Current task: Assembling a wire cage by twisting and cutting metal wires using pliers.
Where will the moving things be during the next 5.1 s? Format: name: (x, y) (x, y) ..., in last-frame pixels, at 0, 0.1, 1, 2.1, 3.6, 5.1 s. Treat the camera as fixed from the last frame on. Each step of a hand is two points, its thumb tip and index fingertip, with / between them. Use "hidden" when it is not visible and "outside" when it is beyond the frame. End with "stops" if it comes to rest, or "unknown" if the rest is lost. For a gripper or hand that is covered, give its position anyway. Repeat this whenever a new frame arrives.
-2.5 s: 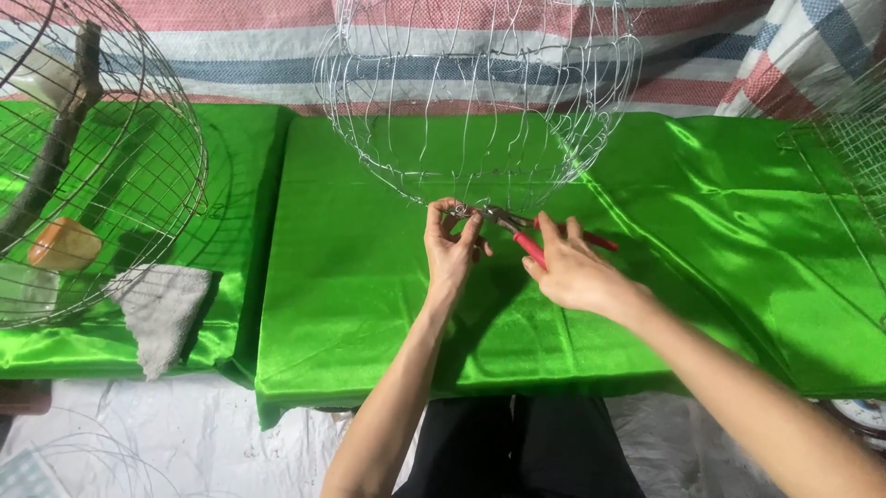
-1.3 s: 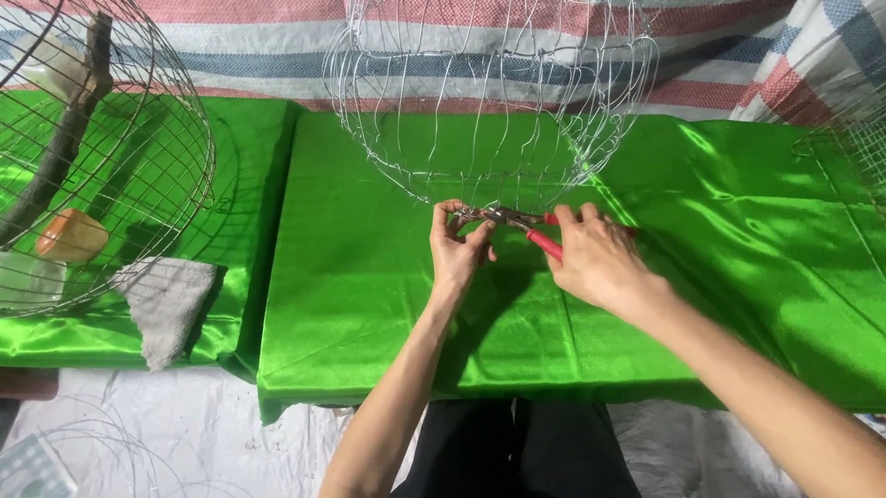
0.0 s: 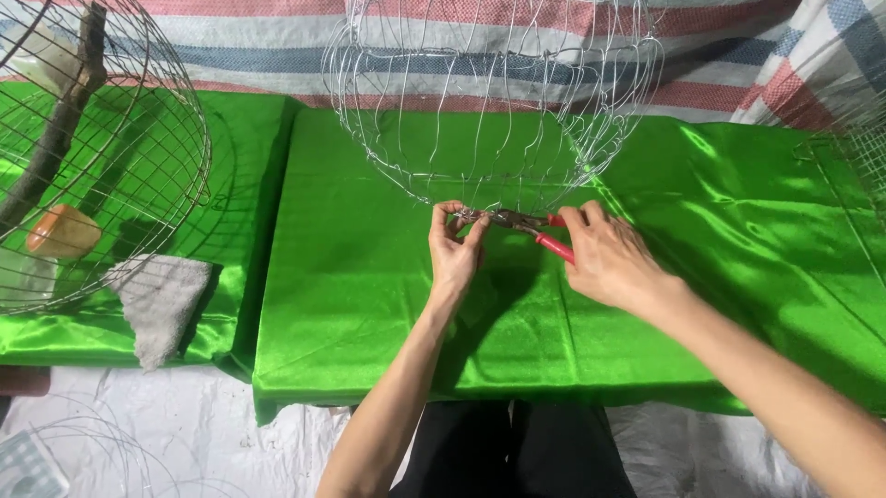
red-handled pliers: (541, 230) (540, 229) (540, 229) (532, 252) (530, 245) (538, 257)
right hand: (580, 265)/(564, 221) (580, 265)/(566, 220) (575, 262)/(564, 218) (535, 290)/(545, 251) (530, 268)/(546, 238) (539, 292)/(555, 256)

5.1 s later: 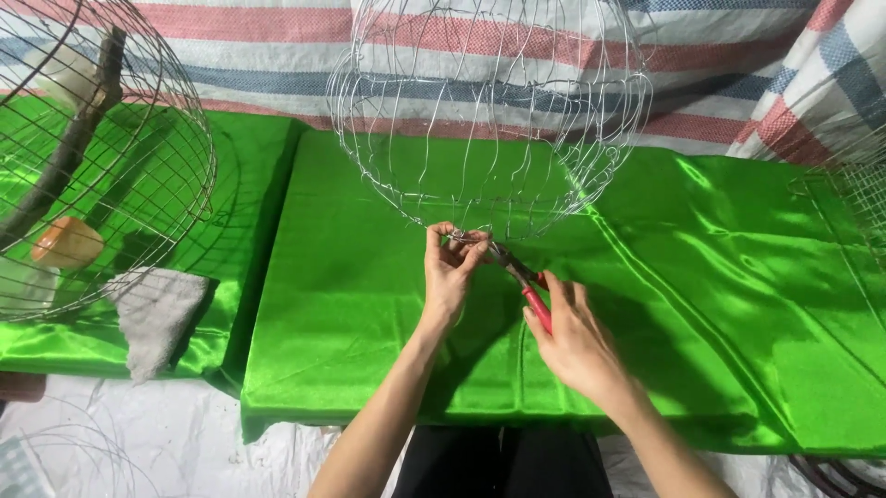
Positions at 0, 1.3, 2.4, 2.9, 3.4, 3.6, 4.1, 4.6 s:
red-handled pliers: (529, 284) (537, 247) (536, 236) stops
silver wire cage frame: (490, 102) (486, 78) stops
left hand: (486, 243)/(457, 230) (493, 224)/(465, 215) stops
right hand: (528, 319)/(546, 284) (525, 283)/(553, 250) (539, 267)/(558, 232) (542, 271)/(560, 232) (546, 267)/(564, 232) (546, 267)/(564, 236) (545, 268)/(561, 242) (552, 269)/(562, 249)

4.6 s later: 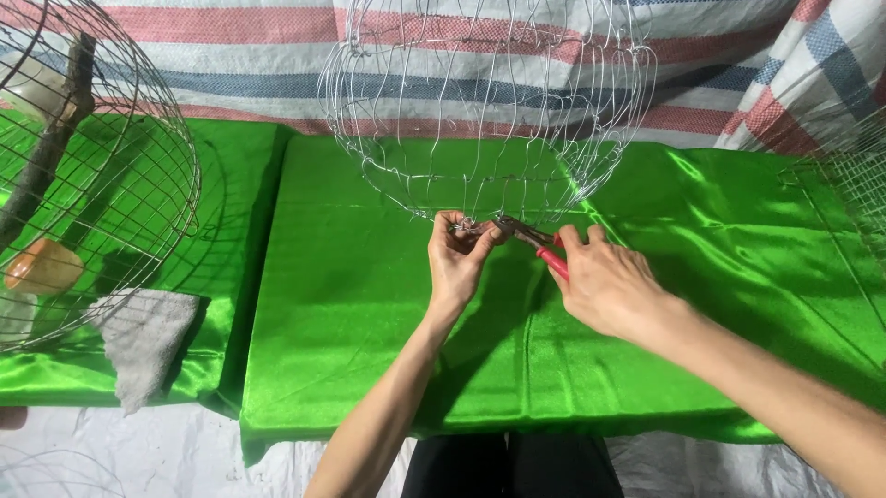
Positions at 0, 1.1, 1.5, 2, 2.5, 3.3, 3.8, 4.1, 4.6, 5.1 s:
red-handled pliers: (544, 243) (555, 265) (528, 257) (530, 257) (531, 255) (534, 258) (534, 261) (540, 260) (636, 279) (641, 287)
left hand: (497, 230)/(469, 222) (472, 220)/(466, 211) (479, 220)/(471, 212) (491, 228)/(472, 213) (492, 228)/(466, 215) (493, 232)/(465, 221) (493, 235)/(464, 224) stops
right hand: (558, 274)/(566, 253) (559, 301)/(564, 279) (521, 288)/(538, 257) (524, 281)/(536, 253) (526, 282)/(539, 248) (530, 285)/(541, 255) (530, 291)/(538, 259) (539, 292)/(548, 256) (634, 306)/(643, 267) (536, 161)/(547, 148)

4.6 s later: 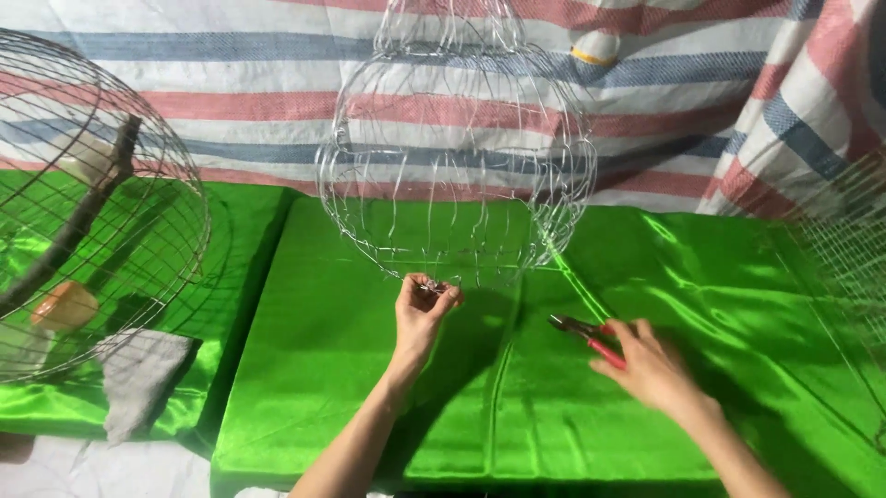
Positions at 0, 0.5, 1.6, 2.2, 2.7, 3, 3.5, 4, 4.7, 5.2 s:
red-handled pliers: (594, 338) (577, 344) (577, 344) (577, 344) (577, 344) (577, 344) (577, 344) (577, 344) (587, 350) (580, 343)
left hand: (453, 293)/(435, 285) (455, 296)/(432, 289) (454, 294)/(431, 291) (454, 297)/(430, 293) (455, 296)/(431, 292) (454, 295)/(431, 290) (452, 294)/(428, 290) (451, 295)/(428, 288) (430, 286)/(428, 281) (425, 283)/(426, 281)
right hand: (594, 365)/(605, 326) (476, 229)/(486, 217) (488, 217)/(477, 208) (481, 214)/(480, 212) (485, 213)/(486, 215) (488, 235)/(488, 210) (490, 247)/(481, 232) (570, 324)/(563, 310) (614, 390)/(605, 343) (606, 391)/(599, 341)

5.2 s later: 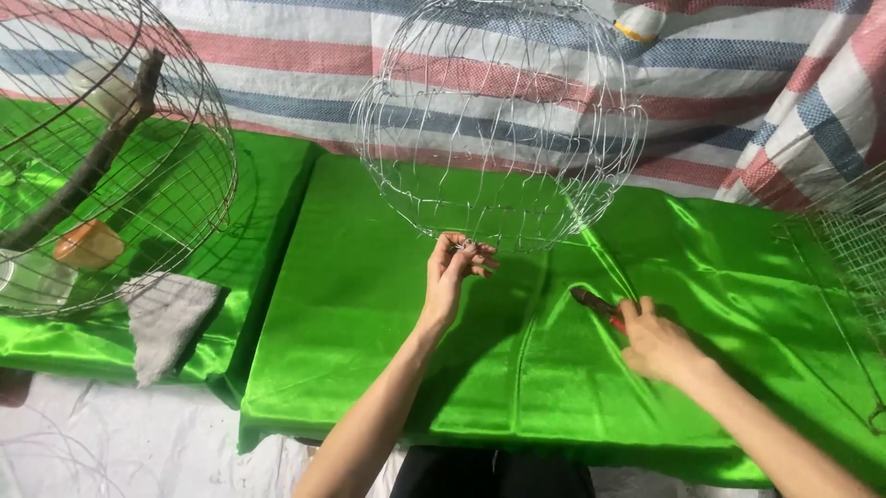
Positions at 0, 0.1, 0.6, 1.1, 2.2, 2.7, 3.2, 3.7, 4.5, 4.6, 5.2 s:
red-handled pliers: (613, 314) (614, 317) (573, 308) (520, 286) (526, 279) stops
left hand: (469, 245)/(468, 243) (471, 245)/(470, 244) (464, 241)/(467, 245) (464, 241)/(468, 244) (491, 255)/(469, 244) stops
right hand: (630, 362)/(625, 315) (632, 360)/(627, 316) (590, 339)/(590, 304) (532, 319)/(536, 281) (525, 305)/(533, 271) (526, 298)/(533, 274) (528, 300)/(531, 282) stops

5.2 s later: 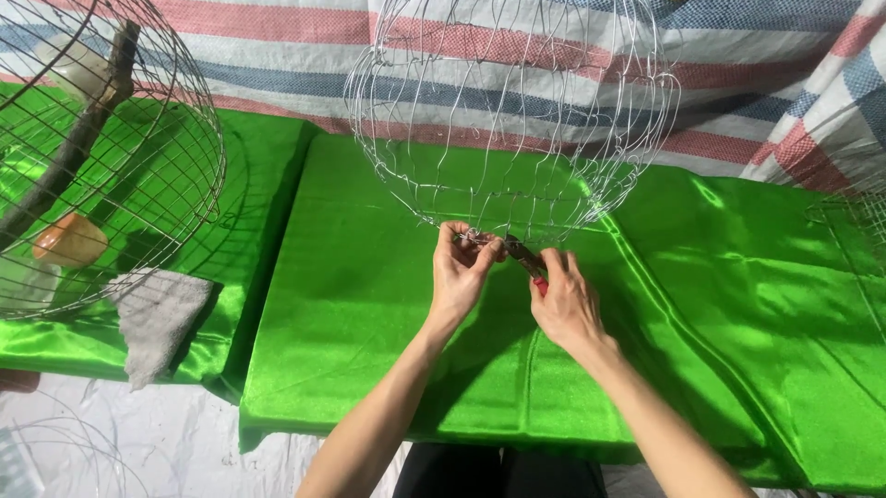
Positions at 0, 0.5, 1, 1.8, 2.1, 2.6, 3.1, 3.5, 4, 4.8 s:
red-handled pliers: (539, 271) (538, 270) (534, 265) (533, 267) (535, 268) (533, 269) (532, 269) (531, 268) (531, 269) (581, 290)
right hand: (536, 287)/(538, 269) (538, 285)/(539, 273) (534, 284)/(533, 257) (535, 287)/(535, 261) (540, 286)/(541, 261) (536, 284)/(535, 261) (535, 284)/(534, 263) (534, 287)/(532, 264) (535, 286)/(533, 264) (587, 309)/(582, 282)

